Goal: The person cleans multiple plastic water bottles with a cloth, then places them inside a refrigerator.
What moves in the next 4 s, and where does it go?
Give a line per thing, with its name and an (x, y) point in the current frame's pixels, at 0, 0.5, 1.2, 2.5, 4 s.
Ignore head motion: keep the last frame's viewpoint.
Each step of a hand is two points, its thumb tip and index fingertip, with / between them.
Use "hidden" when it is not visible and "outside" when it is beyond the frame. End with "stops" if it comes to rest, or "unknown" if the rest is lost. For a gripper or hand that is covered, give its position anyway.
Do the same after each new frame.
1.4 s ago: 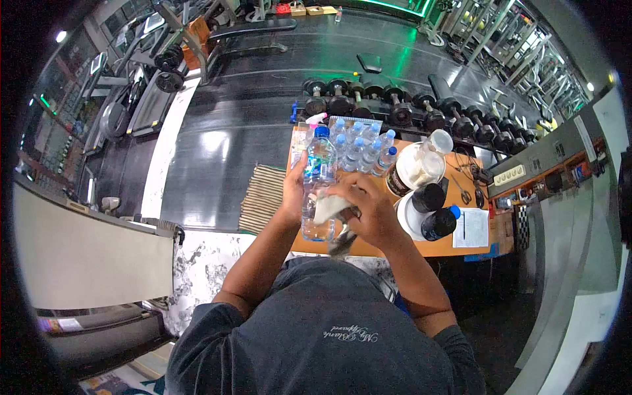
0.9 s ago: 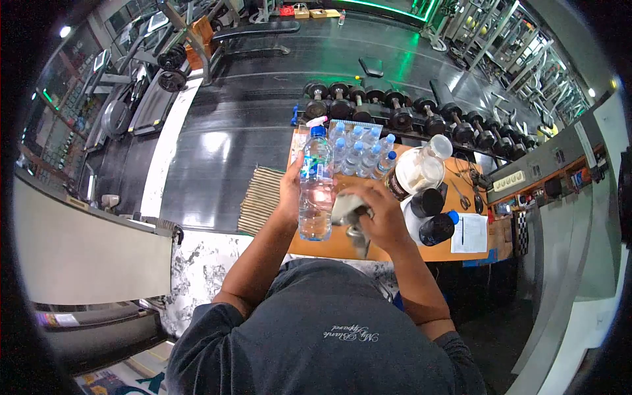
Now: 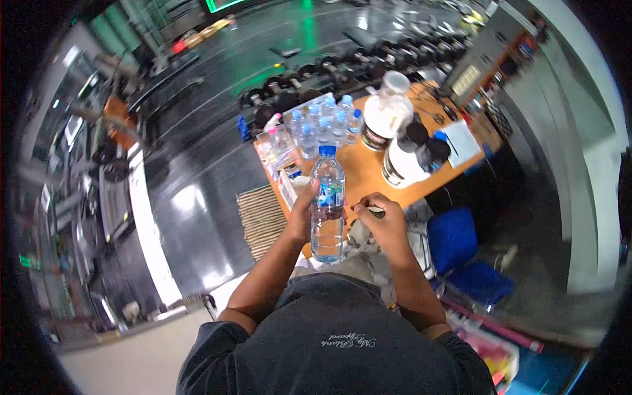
clear plastic water bottle with blue cap: (327, 205) (368, 310) outside (351, 362) (356, 375)
grey-beige cleaning cloth: (361, 233) (358, 345) outside hidden hidden
left hand: (312, 179)/(337, 190) (378, 287)/(392, 290) outside (340, 357)/(356, 355) (349, 367)/(357, 368)
right hand: (355, 208)/(360, 209) (367, 327)/(384, 316) outside (350, 354)/(352, 362) (358, 371)/(353, 370)

